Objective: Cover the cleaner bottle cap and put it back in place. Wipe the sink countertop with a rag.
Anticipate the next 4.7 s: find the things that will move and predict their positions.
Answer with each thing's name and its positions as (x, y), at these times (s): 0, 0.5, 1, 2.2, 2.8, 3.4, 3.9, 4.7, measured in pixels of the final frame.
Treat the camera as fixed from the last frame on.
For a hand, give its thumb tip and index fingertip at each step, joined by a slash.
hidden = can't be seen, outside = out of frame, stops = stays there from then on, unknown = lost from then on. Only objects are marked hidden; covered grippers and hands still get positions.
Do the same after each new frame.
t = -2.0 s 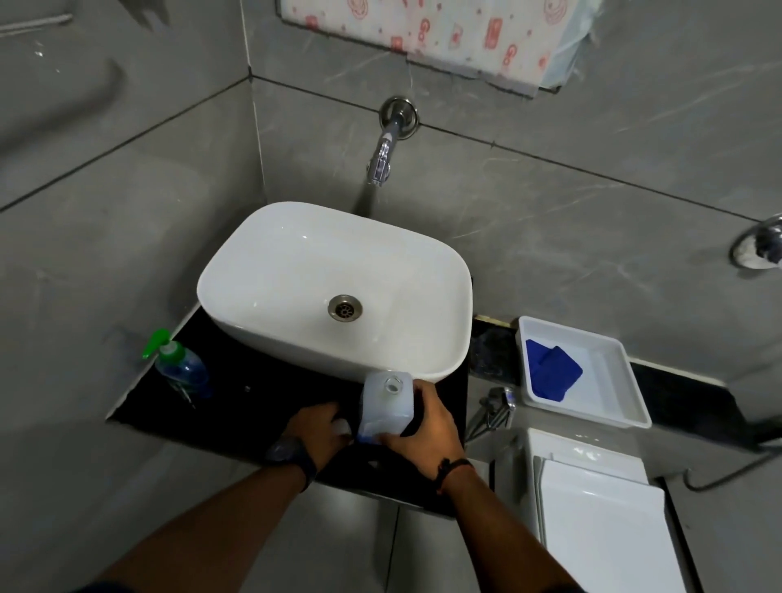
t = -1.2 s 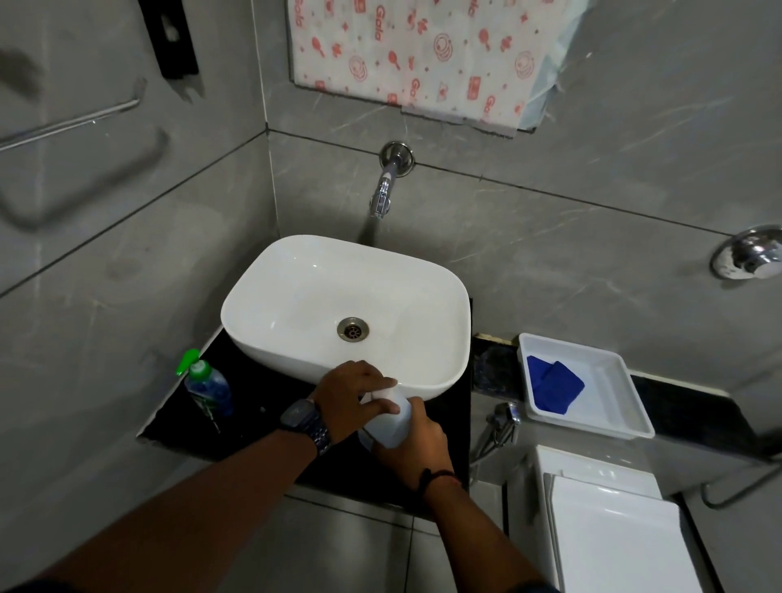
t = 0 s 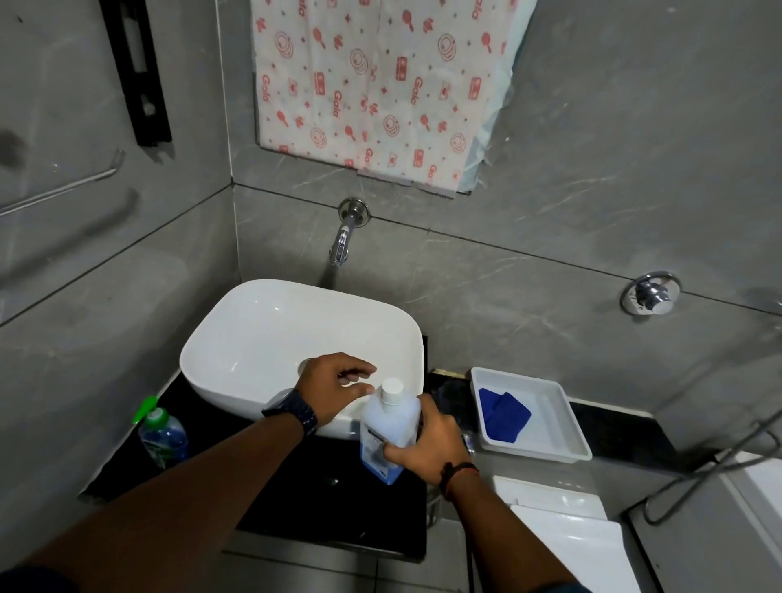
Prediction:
translucent bottle of blue cleaner: (389, 432) (386, 433) (394, 426) (446, 389) (558, 375) (555, 390) stops
white bottle cap: (392, 388) (389, 383) (400, 377) (460, 335) (575, 347) (568, 371) stops
blue rag: (503, 416) (503, 416) (503, 416) (503, 416) (503, 416) (503, 416) (505, 414) (520, 399)
left hand: (369, 392)/(373, 371) (410, 402)/(400, 374) (414, 392)/(407, 374) (436, 411)/(442, 371) (524, 386)/(507, 354) (499, 423)/(483, 378) (495, 421)/(485, 379) (492, 418)/(476, 371)
right hand: (382, 449)/(406, 408) (382, 447)/(403, 403) (388, 441)/(410, 399) (439, 392)/(467, 358) (551, 373)/(575, 371) (543, 388)/(566, 393) (507, 410)/(528, 425) (513, 409)/(521, 397)

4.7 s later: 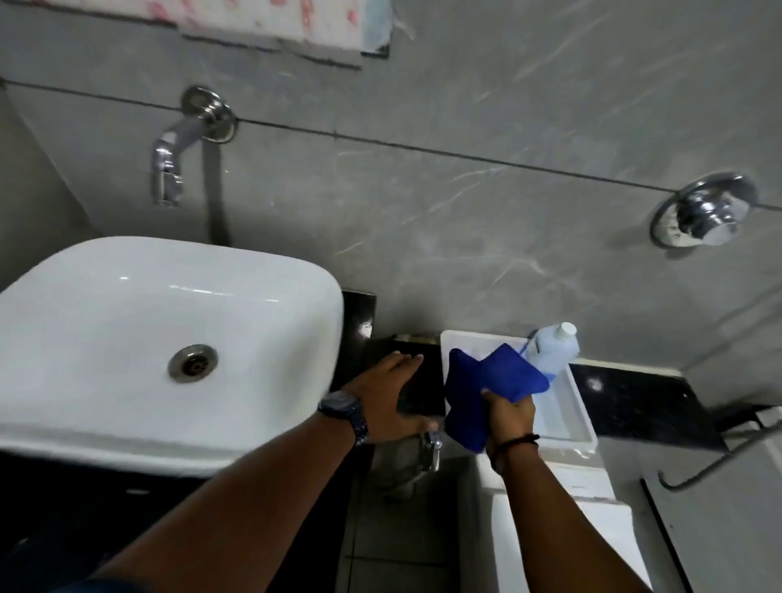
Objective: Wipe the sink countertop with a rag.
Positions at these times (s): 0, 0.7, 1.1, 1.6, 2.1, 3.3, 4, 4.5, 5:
blue rag: (486, 391) (222, 567) (221, 548) (124, 548) (184, 543) (118, 548) (147, 550) (177, 575) (194, 566)
left hand: (433, 433)/(417, 355) outside/(64, 533) outside/(66, 512) outside/(49, 507) outside/(55, 510) outside/(46, 517) outside/(42, 521) outside/(44, 520) outside/(118, 512)
right hand: (479, 402)/(492, 383) (171, 580)/(199, 528) (195, 529)/(246, 484) (106, 576)/(142, 506) (155, 541)/(205, 484) (85, 561)/(134, 494) (110, 563)/(159, 499) outside/(204, 511) outside/(230, 544)

